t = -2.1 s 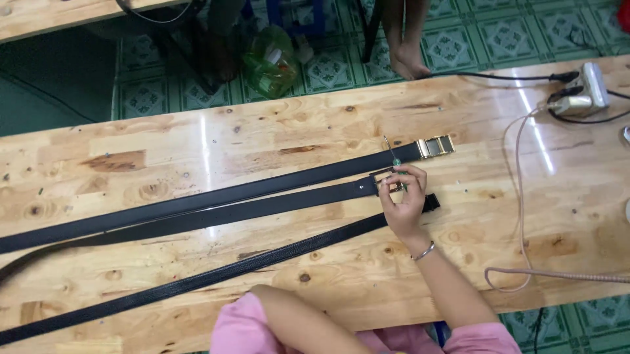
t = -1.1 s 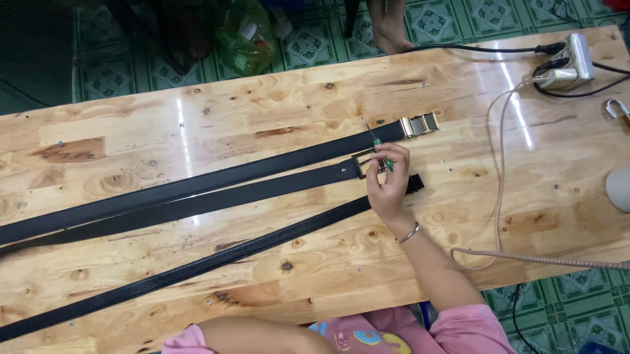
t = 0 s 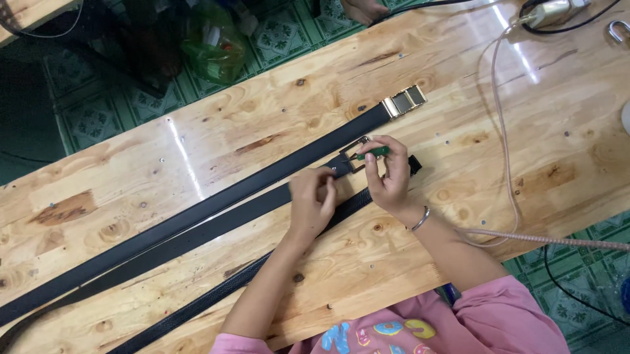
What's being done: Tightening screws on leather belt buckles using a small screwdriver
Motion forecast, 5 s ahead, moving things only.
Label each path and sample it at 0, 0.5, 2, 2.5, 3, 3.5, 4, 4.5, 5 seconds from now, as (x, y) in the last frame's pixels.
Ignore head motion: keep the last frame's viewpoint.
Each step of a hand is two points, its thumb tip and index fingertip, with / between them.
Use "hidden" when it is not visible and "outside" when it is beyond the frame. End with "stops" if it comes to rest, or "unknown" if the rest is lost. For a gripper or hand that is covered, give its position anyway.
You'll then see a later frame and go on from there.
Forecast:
small green-handled screwdriver: (366, 154) (355, 162) (349, 165) (378, 149) (406, 146) (401, 147) (402, 147) (411, 142) (408, 138)
left hand: (332, 181)/(333, 174) (338, 180)/(324, 165) (338, 181)/(324, 165) (338, 181)/(326, 163) (337, 179)/(329, 162) (386, 210)/(388, 185) (388, 194)/(387, 173) (385, 194)/(395, 179) (381, 188)/(374, 186)
right hand: (369, 154)/(376, 138) (359, 160)/(359, 149) (351, 162)/(350, 155) (390, 141)/(386, 135) (406, 108)/(401, 109) (402, 112)/(395, 110) (401, 113)/(395, 112) (415, 104)/(407, 104) (414, 107)/(406, 110)

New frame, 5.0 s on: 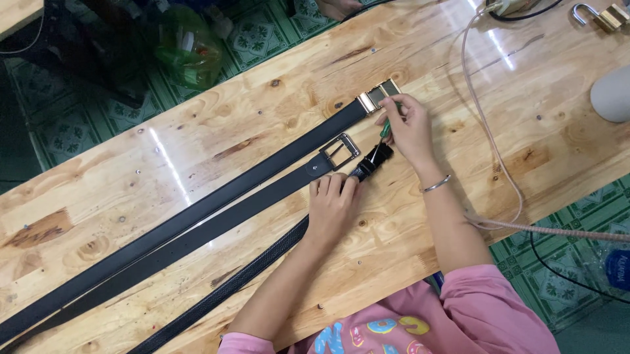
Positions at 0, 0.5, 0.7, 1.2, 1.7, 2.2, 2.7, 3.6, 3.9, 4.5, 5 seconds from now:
small green-handled screwdriver: (385, 132) (398, 132) (398, 132) (398, 133) (397, 135) (395, 137) (391, 138) (387, 139) (384, 146) (387, 150) (388, 140)
left hand: (361, 183)/(355, 182) (359, 183)/(357, 165) (359, 182)/(359, 164) (358, 181)/(358, 163) (358, 181)/(359, 165) (360, 181)/(360, 165) (364, 189)/(378, 172) stops
right hand: (388, 100)/(381, 104) (400, 107)/(406, 119) (399, 107)/(406, 122) (398, 112)/(411, 117) (401, 107)/(411, 120) (406, 102)/(413, 122) (402, 101)/(405, 115) (398, 101)/(392, 111) (395, 111)/(389, 123) (384, 130)/(384, 147) (387, 116)/(383, 136)

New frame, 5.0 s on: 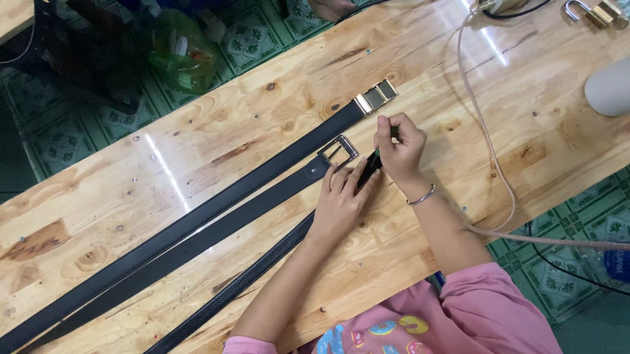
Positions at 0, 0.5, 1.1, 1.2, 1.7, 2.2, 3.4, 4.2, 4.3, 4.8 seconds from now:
small green-handled screwdriver: (386, 141) (397, 135) (408, 130) (410, 129) (407, 128) (409, 129) (405, 132) (429, 91) (421, 90) (418, 92)
left hand: (369, 186)/(380, 172) (361, 185)/(373, 170) (353, 184)/(374, 163) (355, 183)/(375, 163) (369, 178)/(376, 165) (300, 198)/(307, 172) (302, 194)/(309, 175) (300, 196)/(309, 177) (300, 196)/(309, 177) (300, 195)/(304, 173)
right hand: (385, 116)/(381, 136) (406, 102)/(399, 119) (437, 91)/(426, 106) (440, 89)/(429, 105) (429, 88)/(420, 105) (406, 108)/(403, 126) (412, 106)/(407, 126) (425, 84)/(445, 78) (421, 86)/(442, 75) (421, 89)/(441, 73)

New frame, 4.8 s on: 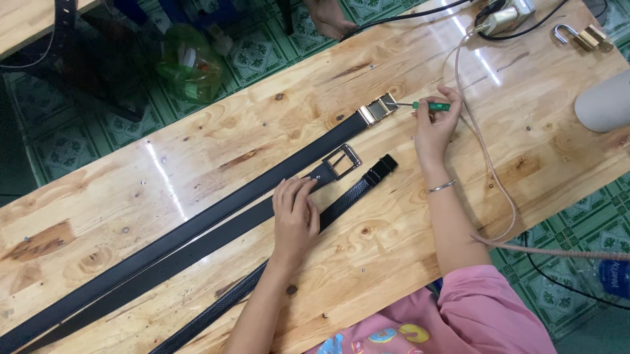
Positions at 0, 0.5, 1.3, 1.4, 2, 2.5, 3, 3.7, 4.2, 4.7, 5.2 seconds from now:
small green-handled screwdriver: (420, 105) (412, 107) (409, 108) (409, 107) (410, 108) (414, 107) (414, 107) (343, 158) (355, 150) (355, 150) (344, 161)
right hand: (423, 102)/(442, 88) (414, 104)/(433, 88) (411, 104)/(429, 88) (411, 104)/(429, 88) (412, 104)/(429, 89) (418, 103)/(437, 89) (418, 104)/(438, 89) (345, 154)/(357, 139) (359, 144)/(360, 134) (358, 144)/(357, 134) (351, 159)/(351, 149)

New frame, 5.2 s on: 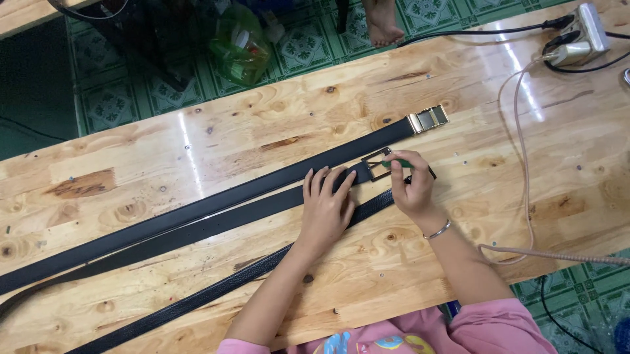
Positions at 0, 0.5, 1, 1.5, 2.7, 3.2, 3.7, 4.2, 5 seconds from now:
right hand: (397, 162)/(399, 152) (394, 162)/(394, 153) (394, 161)/(393, 153) (392, 163)/(391, 156) (389, 166)/(386, 159) (397, 165)/(394, 158) (409, 162)/(404, 155) (417, 159)/(410, 156) (401, 165)/(393, 161)

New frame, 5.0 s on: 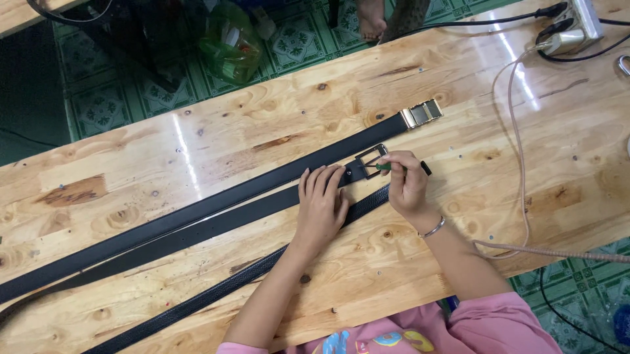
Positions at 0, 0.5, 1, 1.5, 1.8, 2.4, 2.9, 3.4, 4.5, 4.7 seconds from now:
small green-handled screwdriver: (382, 166) (377, 165) (382, 165) (387, 162) (388, 166) (379, 171) (401, 153) (373, 160) (365, 165) (367, 161)
left hand: (341, 193)/(344, 169) (340, 194)/(346, 170) (342, 196)/(351, 176) (343, 196)/(351, 178) (340, 193)/(348, 172) (345, 200)/(350, 180) (365, 213)/(351, 220) (356, 203)/(356, 182) (349, 196)/(349, 176) (351, 197)/(351, 177)
right hand: (394, 163)/(385, 158) (386, 159)/(377, 155) (391, 164)/(384, 158) (387, 163)/(393, 151) (388, 166)/(391, 157) (377, 172)/(373, 163) (403, 160)/(432, 143) (372, 163)/(381, 142) (361, 170)/(369, 154) (365, 166)/(375, 146)

